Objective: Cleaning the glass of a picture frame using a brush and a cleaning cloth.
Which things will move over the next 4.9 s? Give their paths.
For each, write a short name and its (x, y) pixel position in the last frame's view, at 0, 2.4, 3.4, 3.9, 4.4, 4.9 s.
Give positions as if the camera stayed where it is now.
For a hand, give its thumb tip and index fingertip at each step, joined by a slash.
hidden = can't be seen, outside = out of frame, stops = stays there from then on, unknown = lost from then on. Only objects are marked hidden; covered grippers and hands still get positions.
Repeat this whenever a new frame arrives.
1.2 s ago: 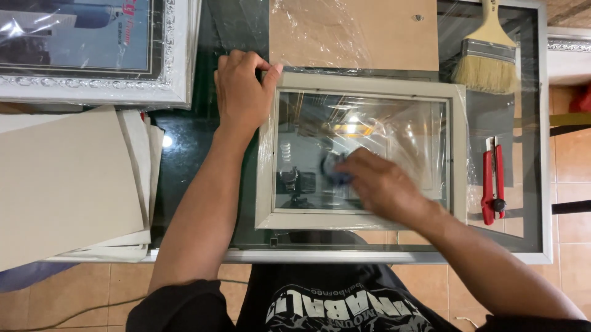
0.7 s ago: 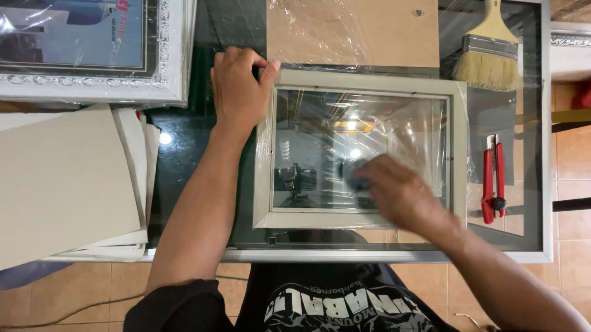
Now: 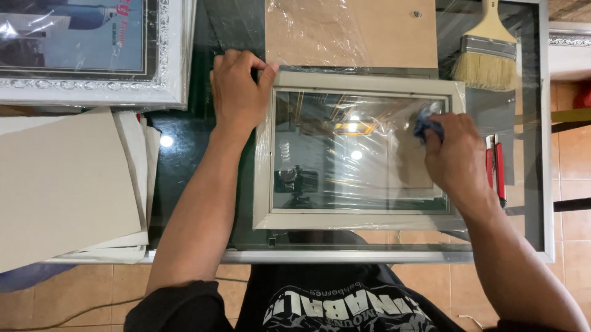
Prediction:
blue cleaning cloth: (428, 124) (434, 177) (379, 156) (404, 146) (288, 111) (287, 197)
left hand: (274, 66)/(262, 76) (284, 74)/(268, 66) (279, 78)/(267, 86) (280, 79)/(266, 86) (278, 75)/(267, 83) (276, 74)/(263, 84)
right hand: (433, 133)/(431, 122) (433, 183)/(440, 172) (384, 166)/(387, 151) (408, 152)/(408, 139) (301, 112)/(286, 100) (304, 210)/(282, 200)

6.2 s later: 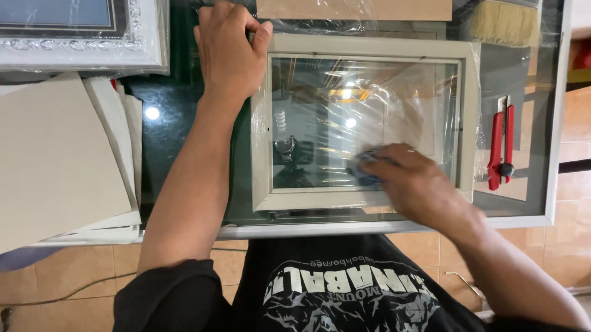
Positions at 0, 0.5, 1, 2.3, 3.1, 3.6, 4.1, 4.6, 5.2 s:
blue cleaning cloth: (368, 167) (433, 161) (307, 151) (283, 108) (274, 76) (288, 140) (359, 77) (421, 144) (273, 163)
right hand: (379, 173)/(360, 163) (446, 172)/(432, 157) (328, 157)/(304, 148) (305, 113)/(287, 99) (291, 72)/(274, 63) (307, 148)/(281, 137) (376, 84)/(362, 69) (436, 153)/(420, 140) (297, 167)/(272, 170)

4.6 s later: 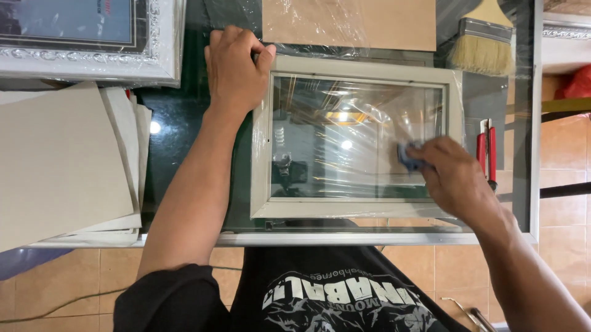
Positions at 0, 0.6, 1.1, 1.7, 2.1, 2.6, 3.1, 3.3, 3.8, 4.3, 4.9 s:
blue cleaning cloth: (410, 156) (277, 172) (382, 156) (411, 141) (286, 121) (408, 115) (371, 100) (430, 100) (280, 89) (299, 136) (386, 98)
right hand: (423, 164)/(409, 153) (299, 176)/(275, 178) (398, 161)/(381, 155) (423, 148)/(411, 139) (306, 126)/(286, 120) (422, 126)/(409, 112) (387, 109)/(375, 95) (442, 119)/(434, 99) (295, 92)/(274, 81) (315, 141)/(292, 129) (406, 107)/(384, 89)

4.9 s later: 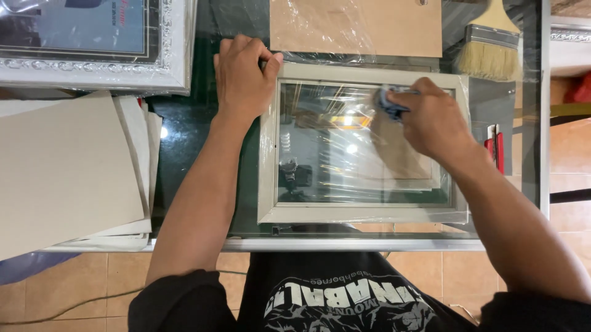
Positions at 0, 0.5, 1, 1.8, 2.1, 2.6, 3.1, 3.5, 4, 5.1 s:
blue cleaning cloth: (392, 102) (423, 157) (295, 174) (303, 167) (411, 115) (385, 127) (291, 95) (346, 145) (287, 97) (348, 120)
right hand: (412, 111)/(390, 94) (442, 163)/(424, 155) (311, 185)/(291, 171) (313, 172)/(296, 161) (413, 129)/(414, 110) (400, 141)/(389, 129) (304, 108)/(288, 88) (358, 157)/(344, 139) (296, 117)/(284, 93) (357, 130)/(359, 135)

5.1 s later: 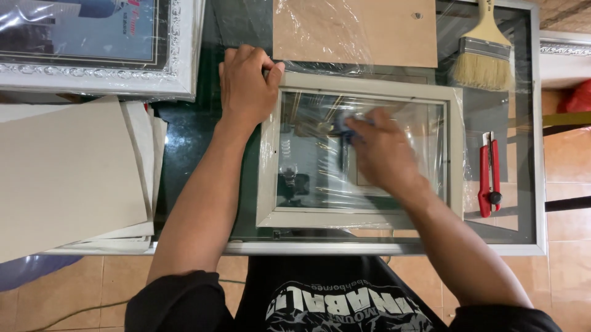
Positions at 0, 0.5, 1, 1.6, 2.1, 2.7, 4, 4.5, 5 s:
blue cleaning cloth: (347, 127) (388, 132) (354, 175) (307, 168) (376, 157) (352, 157) (425, 112) (333, 109) (369, 117)
left hand: (279, 67)/(270, 74) (280, 67)/(269, 76) (281, 69)/(270, 75) (278, 65)/(268, 73) (373, 123)/(365, 106) (342, 168)/(352, 141) (425, 141)/(436, 137) (340, 150)/(341, 124) (379, 153)/(370, 115)
right hand: (356, 137)/(358, 142) (400, 145)/(390, 127) (374, 186)/(366, 190) (325, 182)/(301, 165) (382, 173)/(397, 135) (352, 178)/(357, 143) (468, 101)/(457, 84) (451, 103)/(454, 87) (459, 104)/(458, 87)

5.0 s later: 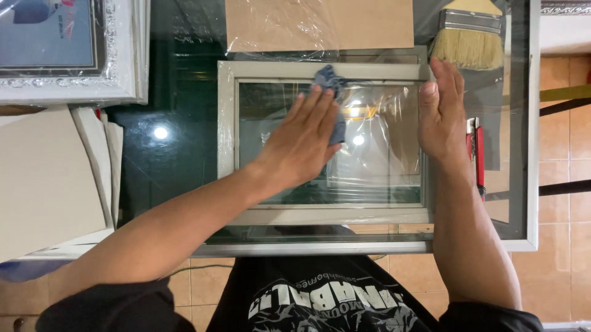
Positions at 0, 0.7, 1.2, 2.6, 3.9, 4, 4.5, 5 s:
blue cleaning cloth: (330, 103) (415, 139) (300, 173) (372, 161) (367, 141) (405, 134) (264, 125) (304, 97)
left hand: (341, 143)/(333, 101) (398, 183)/(412, 156) (262, 192)/(296, 191) (230, 67)/(226, 51) (233, 70)/(227, 54) (234, 70)/(228, 55) (232, 70)/(227, 55) (229, 71)/(227, 58)
right hand: (427, 85)/(434, 63) (436, 83)/(433, 57) (431, 82)/(435, 56) (377, 165)/(376, 149) (384, 143)/(368, 138) (424, 140)/(407, 134) (280, 133)/(264, 126) (314, 103)/(300, 101)

